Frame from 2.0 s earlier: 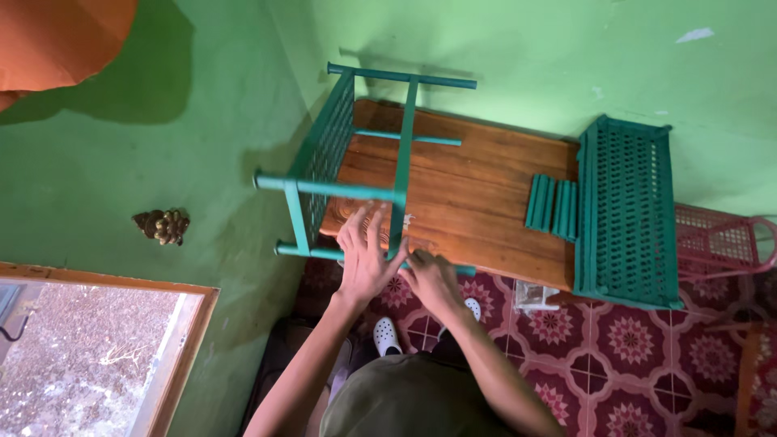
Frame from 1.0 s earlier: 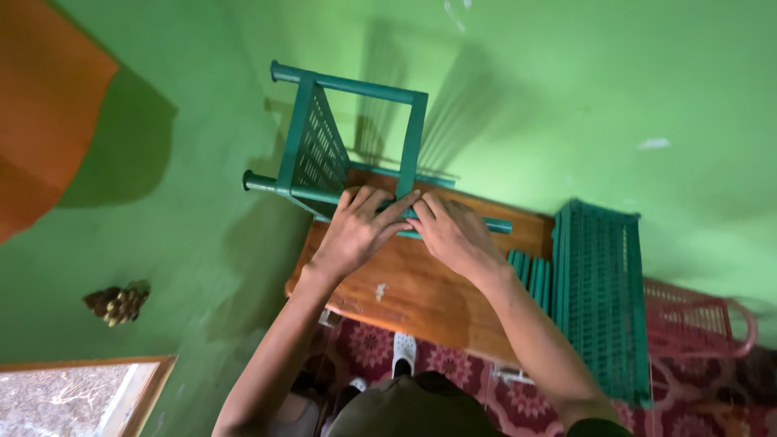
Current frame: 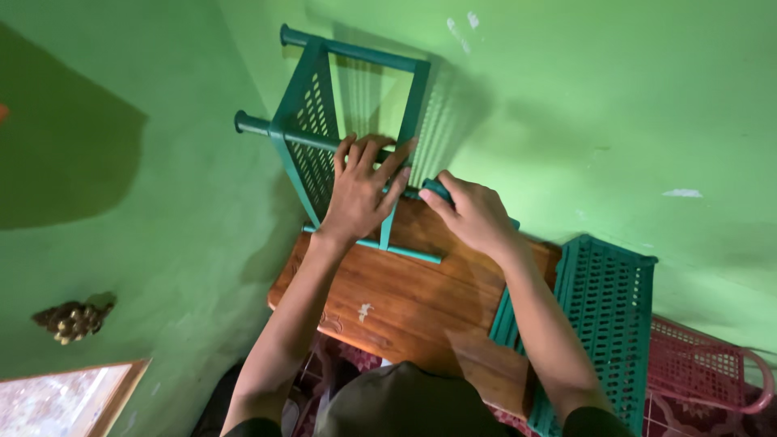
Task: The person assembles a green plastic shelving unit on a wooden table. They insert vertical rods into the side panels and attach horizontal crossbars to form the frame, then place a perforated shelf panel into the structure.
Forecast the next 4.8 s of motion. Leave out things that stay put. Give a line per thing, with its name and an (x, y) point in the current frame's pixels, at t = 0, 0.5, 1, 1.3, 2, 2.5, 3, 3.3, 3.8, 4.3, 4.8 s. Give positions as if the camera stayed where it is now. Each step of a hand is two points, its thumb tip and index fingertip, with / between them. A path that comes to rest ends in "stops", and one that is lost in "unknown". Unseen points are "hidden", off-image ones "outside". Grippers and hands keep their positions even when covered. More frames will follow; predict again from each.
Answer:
green plastic shelf frame: (352, 140) (344, 150) (344, 150) (344, 150) (344, 150) (344, 150) (344, 150) (344, 150) (344, 150) (357, 160) (340, 200)
green plastic rod: (471, 206) (446, 249) (465, 333) (480, 340) (518, 317) (518, 311) (527, 308) (520, 297) stops
green plastic rod: (413, 254) (416, 252) (416, 252) (416, 252) (416, 252) (416, 252) (416, 252) (416, 252) (416, 252) (433, 282) (440, 313)
green plastic rod: (433, 195) (429, 196) (429, 196) (429, 196) (429, 196) (429, 196) (429, 196) (429, 196) (429, 196) (429, 224) (422, 272)
left hand: (406, 172)/(411, 139) (416, 255)/(405, 224) (455, 355)/(455, 338) (473, 357)/(471, 344) (510, 342)/(504, 309) (503, 336)/(494, 308) (473, 323)/(469, 328) (430, 313)/(420, 309) (397, 212)/(388, 211) (406, 240)/(395, 235) (396, 234)/(384, 231)
right hand: (424, 193)/(441, 189) (436, 239)/(433, 236) (470, 307)/(471, 300) (478, 343)/(485, 336) (512, 322)/(518, 321) (512, 317)/(521, 315) (503, 316)/(506, 321) (473, 309)/(471, 309) (426, 280)/(435, 271) (383, 286)/(407, 261) (387, 303)/(397, 296)

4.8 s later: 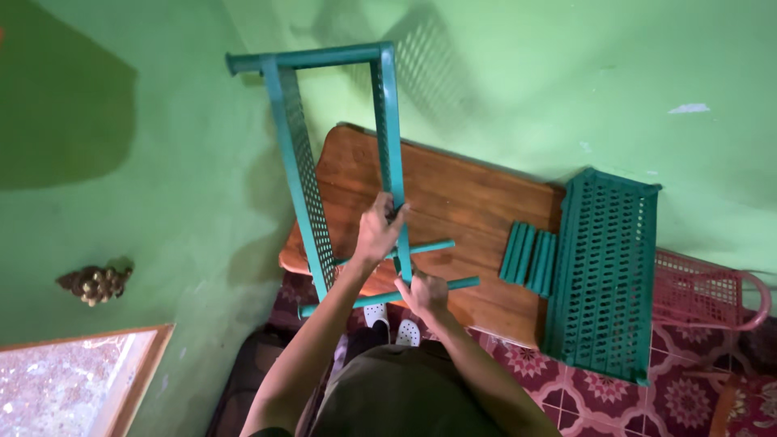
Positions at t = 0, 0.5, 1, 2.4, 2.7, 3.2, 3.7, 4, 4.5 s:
green plastic shelf frame: (346, 176) (350, 202) (358, 203) (359, 211) (354, 207) (361, 218) (368, 215) stops
green plastic rod: (449, 285) (446, 298) (449, 294) (437, 308) (438, 310) (466, 310) (521, 297) (529, 278) (529, 280)
green plastic rod: (430, 246) (445, 288) hidden (447, 298) (444, 298) (438, 307) (428, 305) stops
left hand: (406, 210)/(393, 207) (398, 226)/(384, 204) (404, 286)/(390, 265) (414, 301)/(389, 288) (410, 302)/(391, 287) (442, 305)/(413, 285) (543, 316)/(534, 300) (547, 297)/(538, 283) (554, 298)/(541, 283)
right hand: (398, 280)/(407, 272) (388, 280)/(403, 295) (400, 283)/(407, 285) (419, 312)/(432, 310) (422, 317)/(436, 316) (480, 294)/(475, 292) (549, 287)/(553, 281) (574, 304)/(577, 296) (573, 302)/(571, 301)

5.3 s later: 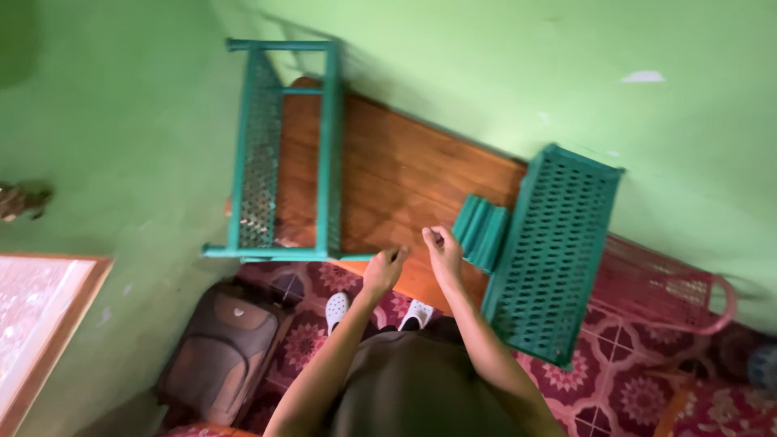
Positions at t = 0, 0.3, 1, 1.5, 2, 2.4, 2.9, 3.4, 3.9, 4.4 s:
green plastic shelf frame: (294, 155) (294, 155) (296, 154) (276, 144) (278, 113) (298, 83) (300, 70) (299, 73) (301, 61) (309, 56)
green plastic rod: (356, 257) (356, 257) (384, 261) (364, 247) (369, 227) (396, 165) (407, 122) (411, 124) (412, 118) (422, 128)
left hand: (404, 247)/(400, 255) (353, 254)/(332, 252) (335, 249)/(326, 246) (297, 239)/(280, 224) (293, 223)/(279, 189) (323, 162)/(309, 126) (339, 111)/(322, 86) (341, 108)/(319, 81) (345, 105)/(320, 82) (354, 99)/(322, 66)
right hand: (425, 230)/(429, 234) (377, 240)/(377, 231) (337, 267)/(345, 249) (319, 247)/(322, 235) (320, 221)/(326, 201) (340, 163)/(352, 141) (344, 123)/(366, 106) (351, 124)/(371, 100) (351, 126)/(372, 116) (360, 128)/(389, 134)

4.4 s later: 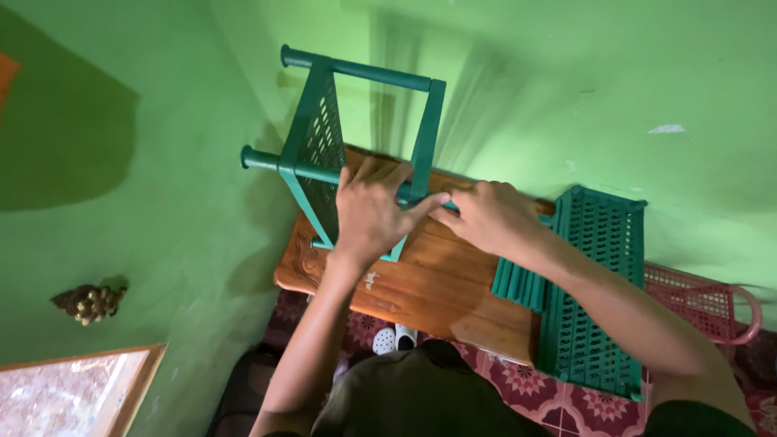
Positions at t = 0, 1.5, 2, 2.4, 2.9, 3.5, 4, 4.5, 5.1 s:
green plastic shelf frame: (358, 152) (348, 181) (348, 181) (348, 181) (348, 181) (348, 181) (348, 181) (362, 164) (368, 157)
green plastic rod: (498, 212) (510, 319) (523, 291) (523, 287) (523, 284) (523, 284) (523, 284) hidden hidden
left hand: (447, 200)/(410, 174) (503, 332)/(499, 323) (515, 302)/(505, 297) (513, 300)/(491, 275) (505, 306)/(485, 283) (453, 286)/(444, 291) (400, 258)/(376, 230) (420, 212)/(383, 201) (435, 216)/(399, 182)
right hand: (434, 216)/(457, 216) (501, 317)/(506, 312) (524, 304)/(520, 295) (516, 296)/(510, 291) (515, 295)/(517, 285) (478, 274)/(478, 263) (412, 249)/(433, 210) (408, 201)/(413, 186) (417, 211)/(418, 189)

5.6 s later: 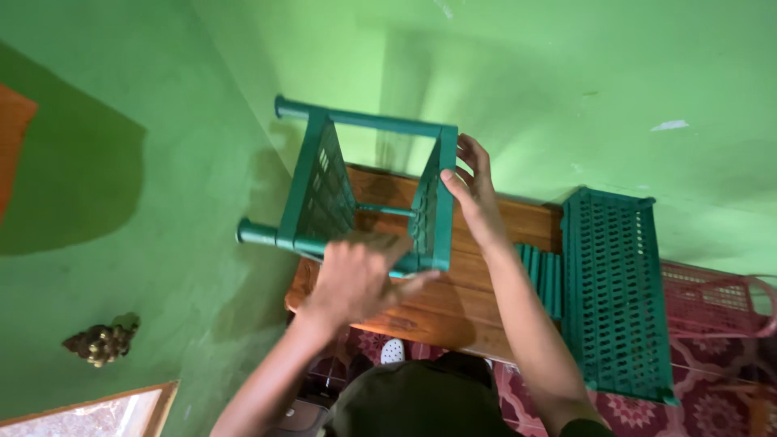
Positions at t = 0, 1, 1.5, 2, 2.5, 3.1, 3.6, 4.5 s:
green plastic shelf frame: (370, 194) (368, 236) (386, 255) (387, 252) (392, 253) (387, 256) (394, 242) (398, 224)
left hand: (432, 283)/(403, 249) (426, 281)/(396, 245) (440, 346)/(415, 323) (429, 361)/(405, 345) (429, 362)/(392, 362) (414, 334)/(391, 315) (358, 282)/(339, 269) (357, 314)/(345, 302)
right hand: (448, 172)/(464, 136) (409, 288)/(414, 250) (425, 341)/(428, 318) (422, 362)/(421, 345) (426, 359)/(424, 346) (421, 348)/(423, 318) (423, 266)/(436, 268) (438, 294)/(446, 289)

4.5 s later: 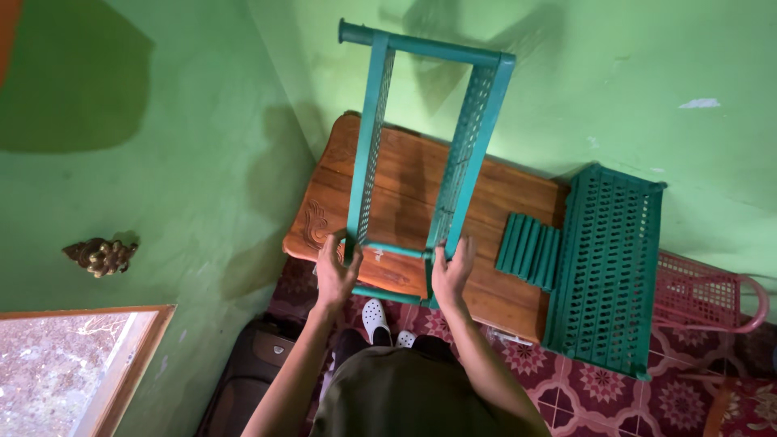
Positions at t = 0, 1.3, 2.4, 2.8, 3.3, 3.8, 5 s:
green plastic shelf frame: (413, 164) (408, 154) (394, 142) (393, 146) (400, 158) (404, 181) (418, 199)
left hand: (358, 248)/(348, 235) (372, 226)/(336, 216) (471, 205)/(443, 159) (476, 208)/(442, 165) (469, 243)/(459, 215) (459, 272)/(455, 249) (434, 310)/(411, 291)
right hand: (442, 243)/(450, 239) (424, 230)/(452, 209) (463, 193)/(469, 181) (477, 198)/(468, 153) (468, 134)/(487, 87) (471, 167)/(491, 101) (426, 306)/(434, 291)

